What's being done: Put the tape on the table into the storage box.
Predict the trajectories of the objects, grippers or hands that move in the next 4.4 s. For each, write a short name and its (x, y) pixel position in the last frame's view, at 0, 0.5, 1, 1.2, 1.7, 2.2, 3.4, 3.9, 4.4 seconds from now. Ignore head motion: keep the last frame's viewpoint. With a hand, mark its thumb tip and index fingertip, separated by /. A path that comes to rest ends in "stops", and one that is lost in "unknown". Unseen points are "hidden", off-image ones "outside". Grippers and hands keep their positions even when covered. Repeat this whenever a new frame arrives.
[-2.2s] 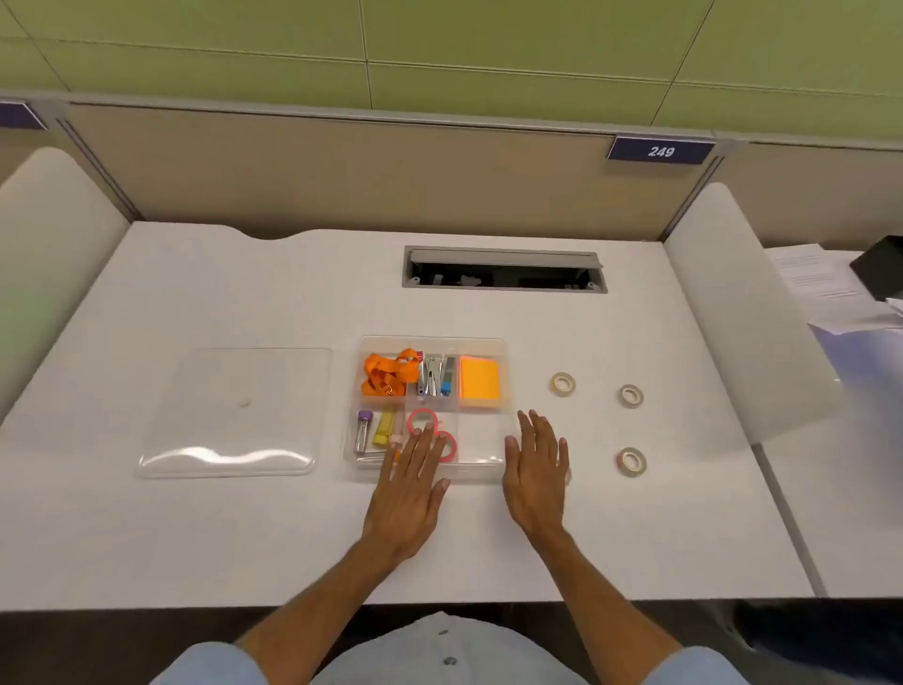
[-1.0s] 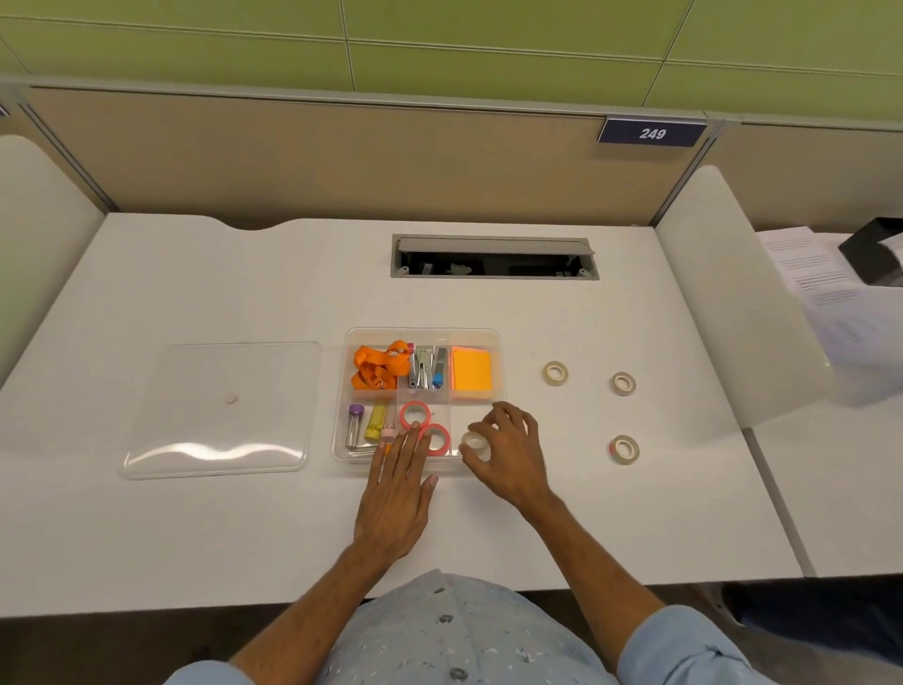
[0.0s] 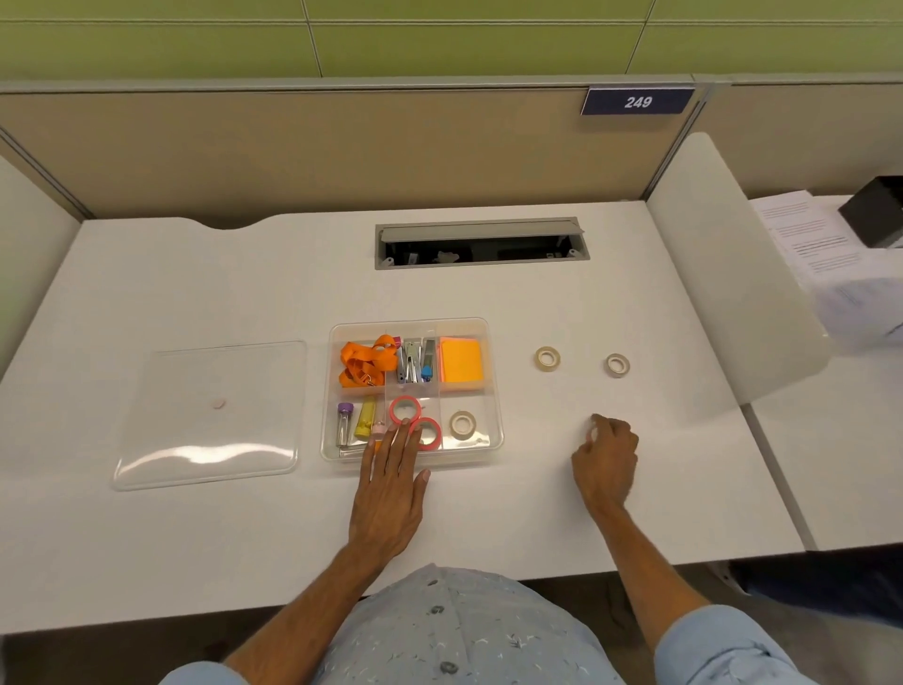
small beige tape roll: (597, 434) (494, 412) (474, 434) stops
small beige tape roll: (546, 359) (546, 359) (546, 359) (546, 359) (531, 380) (491, 389) (474, 415) stops
small beige tape roll: (617, 364) (617, 364) (617, 364) (617, 364) (617, 364) (617, 364) (596, 385) (532, 396) (482, 420)
right hand: (594, 447)/(598, 423) (486, 422)/(491, 399) (518, 411)/(514, 390) (544, 398)/(546, 371) (541, 399)/(538, 382) (491, 402)/(497, 377) (602, 406)/(605, 388) (527, 406)/(538, 393) (482, 428)/(486, 408)

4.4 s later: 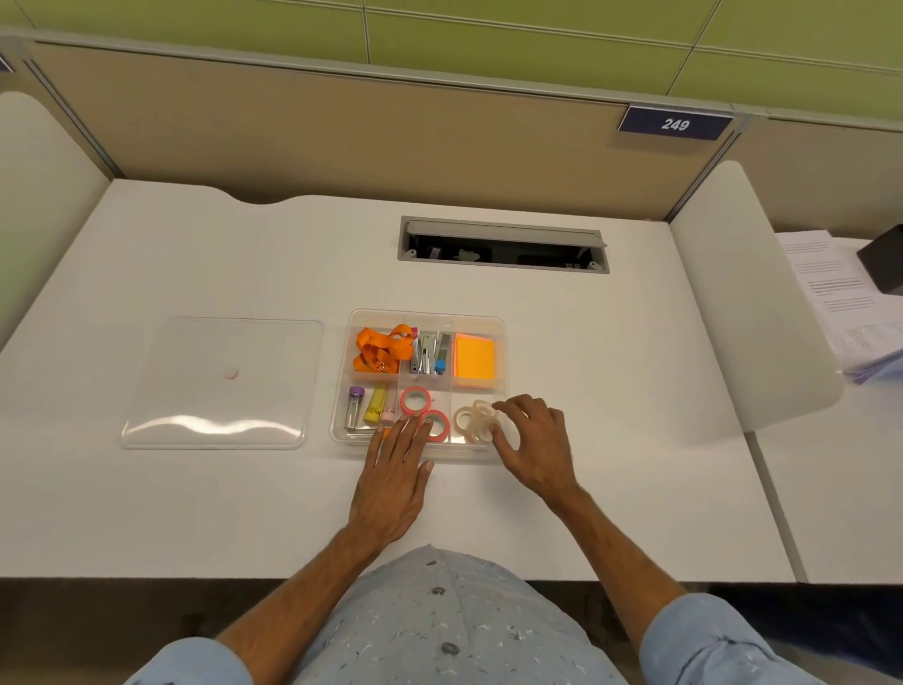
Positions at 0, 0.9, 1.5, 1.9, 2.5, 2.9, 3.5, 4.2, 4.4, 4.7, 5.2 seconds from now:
right hand: (493, 426)/(498, 407) (471, 406)/(474, 395) (476, 416)/(476, 401) (474, 410)/(483, 405) (466, 408)/(469, 396) (465, 412)/(470, 402) (505, 408)/(496, 395) (482, 418)/(488, 416) (480, 407)/(482, 401) (466, 416)/(468, 397) (469, 414)/(470, 395)

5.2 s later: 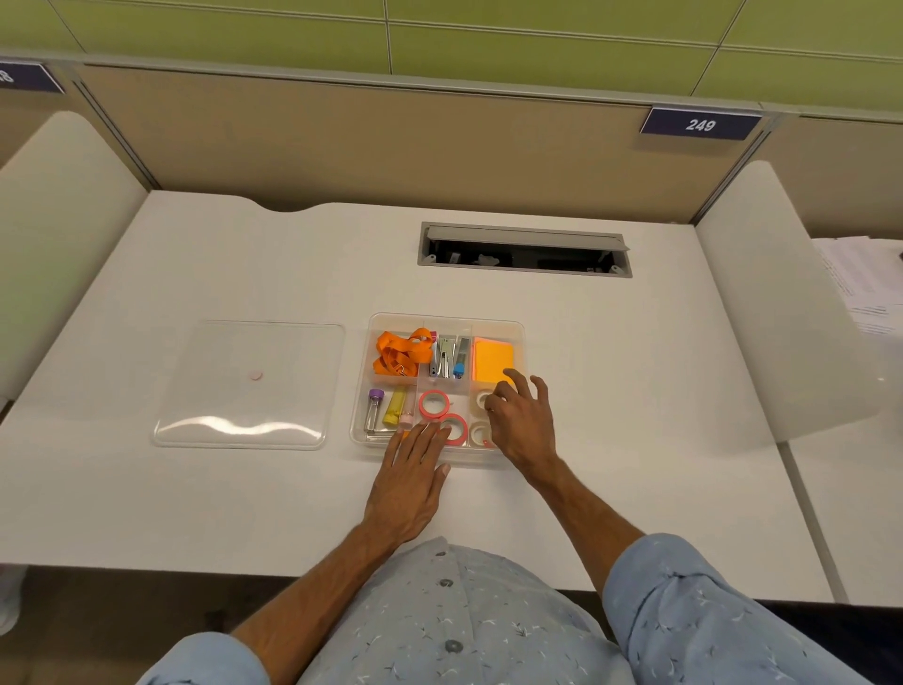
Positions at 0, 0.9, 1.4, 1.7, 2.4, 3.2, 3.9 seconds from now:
right hand: (487, 418)/(488, 399) (487, 405)/(494, 398) (499, 426)/(505, 421) (501, 422)/(504, 407) (486, 442)/(475, 437) (497, 432)/(506, 415) (484, 430)/(495, 423)

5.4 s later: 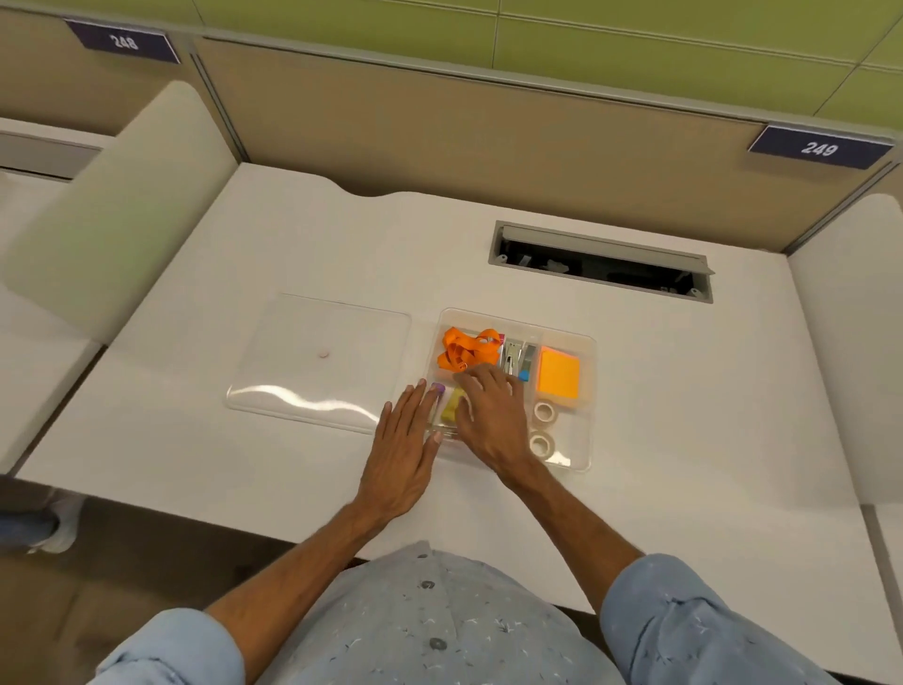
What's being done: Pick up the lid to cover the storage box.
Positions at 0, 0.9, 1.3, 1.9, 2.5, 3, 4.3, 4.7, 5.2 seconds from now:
clear plastic lid: (322, 360) (314, 359) (306, 370) (281, 347) (364, 329) (494, 372) (507, 386) stops
left hand: (436, 430)/(429, 389) (296, 422)/(302, 404) (264, 418)/(285, 409) (226, 343)/(222, 306) (266, 329)/(267, 307) (405, 354)/(410, 337) (450, 382)/(439, 348) (482, 406)/(465, 365) (490, 395)/(468, 356)
right hand: (467, 401)/(460, 381) (352, 435)/(335, 395) (405, 405)/(377, 361) (379, 336)/(368, 338) (466, 332)/(464, 321) (591, 377)/(590, 365) (585, 393)/(605, 371) (540, 409)/(570, 375) (539, 406)/(572, 373)

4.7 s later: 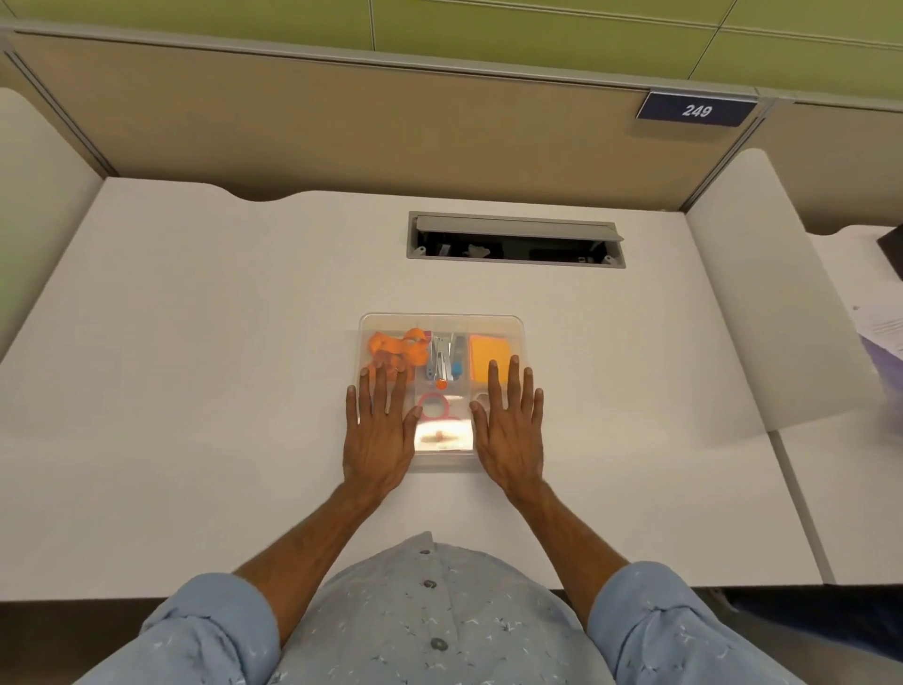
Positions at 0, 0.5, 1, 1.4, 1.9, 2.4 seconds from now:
left hand: (418, 411)/(393, 372) (420, 402)/(395, 363) (407, 355)/(396, 319) (412, 348)/(399, 313) (419, 353)/(399, 314) (415, 342)/(400, 305)
right hand: (476, 403)/(500, 365) (475, 401)/(502, 362) (488, 346)/(500, 316) (468, 342)/(487, 309) stops

